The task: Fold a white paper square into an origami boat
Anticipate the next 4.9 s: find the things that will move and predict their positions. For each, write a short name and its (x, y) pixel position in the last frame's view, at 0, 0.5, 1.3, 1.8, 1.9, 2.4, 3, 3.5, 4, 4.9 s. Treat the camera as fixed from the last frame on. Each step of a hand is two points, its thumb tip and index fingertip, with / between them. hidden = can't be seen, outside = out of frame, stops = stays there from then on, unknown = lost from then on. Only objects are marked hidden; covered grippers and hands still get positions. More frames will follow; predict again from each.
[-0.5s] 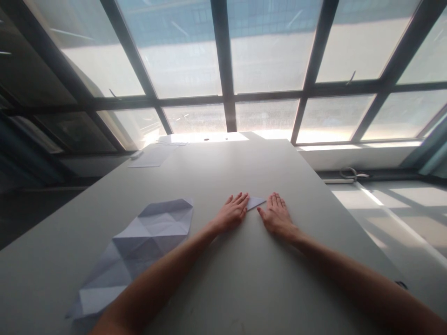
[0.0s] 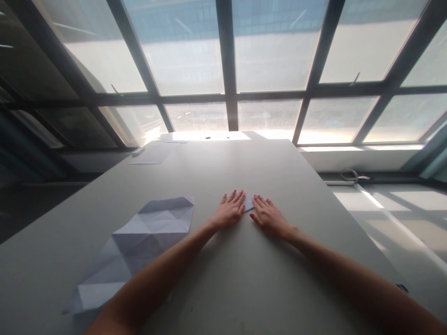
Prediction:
left hand: (245, 206)/(247, 194) (240, 201)/(241, 191) (244, 205)/(247, 194) (245, 204)/(250, 197) (247, 203)/(250, 199) (252, 210)/(248, 204) (251, 208)/(248, 207) (250, 205)/(251, 204) (244, 201)/(250, 195) (252, 205)/(249, 188)
right hand: (251, 214)/(252, 199) (250, 216)/(249, 202) (257, 207)/(264, 194) (253, 214)/(249, 199) (253, 213)/(249, 199) (252, 211)/(249, 201) (255, 210)/(250, 201) (262, 204)/(257, 199) (258, 202)/(252, 195) (256, 202)/(258, 188)

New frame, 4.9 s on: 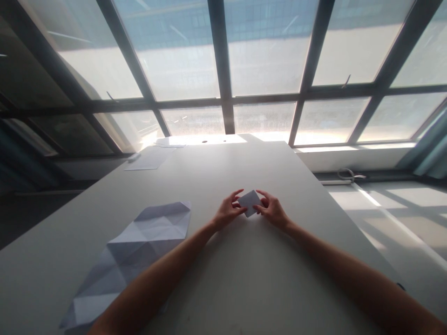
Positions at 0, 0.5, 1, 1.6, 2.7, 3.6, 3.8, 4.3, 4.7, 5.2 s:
white origami paper boat: (250, 202) (249, 212) (249, 218) (250, 214) (245, 196) (246, 214) (247, 215) (249, 221) (252, 218) (242, 205)
left hand: (249, 208)/(246, 191) (252, 214)/(249, 217) (250, 206)/(248, 217) (246, 200)/(247, 212) (236, 194)/(236, 190) (241, 197)/(244, 200) (240, 196)/(243, 199) (239, 194)/(242, 198) (244, 199)/(250, 201) (238, 193)/(241, 195)
right hand: (254, 205)/(254, 191) (252, 205)/(253, 210) (252, 205)/(257, 214) (255, 202)/(259, 213) (262, 195)/(263, 197) (248, 218)/(255, 223) (247, 217)/(255, 222) (248, 218)/(256, 224) (249, 212)/(256, 222) (246, 219)/(248, 222)

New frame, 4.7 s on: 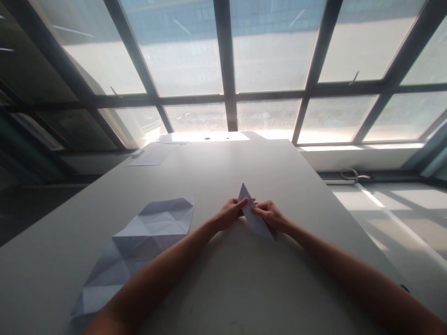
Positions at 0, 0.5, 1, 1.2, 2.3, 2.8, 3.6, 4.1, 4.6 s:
white origami paper boat: (254, 215) (244, 203) (243, 197) (242, 197) (236, 192) (234, 192) (243, 205) (252, 216) (253, 211)
left hand: (246, 196)/(252, 199) (240, 190)/(243, 192) (247, 197)/(249, 198) (246, 196)/(247, 196) (239, 191)/(240, 191) (239, 191)/(237, 188) (235, 187)/(237, 188) (243, 192)/(246, 195) (241, 191)/(247, 193)
right hand: (251, 210)/(258, 219) (248, 216)/(249, 219) (249, 215)/(253, 219) (250, 214)/(252, 219) (257, 199)/(256, 213) (258, 195)/(257, 203) (250, 214)/(256, 221) (250, 214)/(256, 220) (252, 208)/(254, 216)

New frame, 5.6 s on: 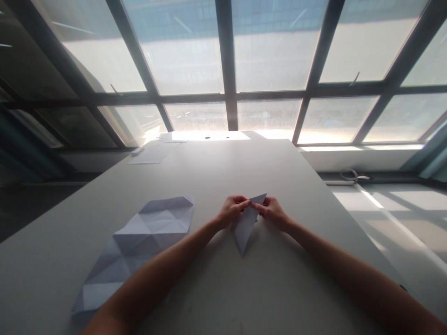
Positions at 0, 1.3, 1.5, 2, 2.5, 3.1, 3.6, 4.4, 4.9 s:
white origami paper boat: (248, 220) (261, 198) (262, 199) (256, 201) (254, 202) stops
left hand: (252, 201)/(252, 207) (253, 201)/(251, 213) (253, 200)/(254, 205) (254, 202)/(255, 198) (254, 202)/(257, 200) (252, 206)/(253, 209) (252, 207)/(254, 207) stops
right hand: (252, 203)/(256, 209) (270, 188)/(272, 192) (264, 192)/(266, 199) (258, 199)/(255, 201) (256, 199)/(251, 198) (254, 204)/(255, 208) (258, 204)/(257, 200) (261, 206)/(256, 198) (261, 207)/(255, 197)

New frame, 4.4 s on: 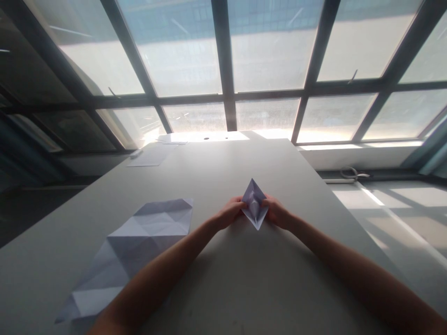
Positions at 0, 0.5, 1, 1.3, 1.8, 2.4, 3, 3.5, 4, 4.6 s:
white origami paper boat: (254, 205) (252, 203) (253, 204) (253, 205) (254, 203) (253, 204) (254, 203) (254, 203) (254, 199) (241, 163)
left hand: (251, 208)/(255, 205) (250, 207)/(255, 205) (250, 205)/(253, 205) (250, 206)/(250, 210) (247, 207)/(248, 204) (234, 195)/(237, 191) stops
right hand: (261, 206)/(256, 198) (260, 206)/(255, 197) (260, 205)/(255, 197) (259, 206)/(255, 196) (260, 208)/(256, 201) (259, 195)/(266, 203) (255, 197)/(259, 200) (256, 200)/(262, 203) (257, 196)/(261, 198) (243, 163)/(245, 161)

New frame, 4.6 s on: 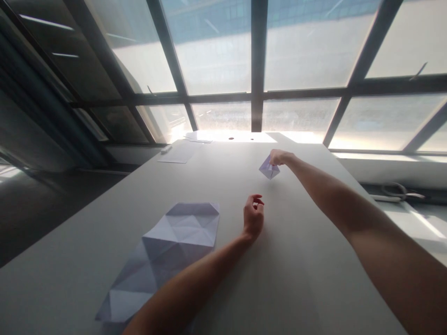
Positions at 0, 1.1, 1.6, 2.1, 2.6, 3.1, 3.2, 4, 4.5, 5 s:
creased white paper sheet: (171, 258) (171, 258) (171, 258) (175, 263) (175, 263) (177, 263) (177, 262) (208, 224) (261, 251) (286, 243)
left hand: (261, 206)/(262, 197) (253, 193)/(257, 189) (211, 205)/(212, 199) (213, 206)/(215, 199) (213, 207)/(215, 198) (213, 205)/(213, 205) (212, 203)/(212, 204) (206, 199)/(210, 191) (217, 203)/(220, 195) (210, 213)/(211, 199)
right hand: (272, 167)/(274, 165) (261, 166)/(264, 172) (227, 205)/(225, 203) (223, 207)/(223, 201) (223, 209)/(222, 201) (220, 209)/(222, 199) (219, 211)/(221, 199) (235, 193)/(233, 195) (280, 208)/(278, 211) (300, 204)/(300, 208)

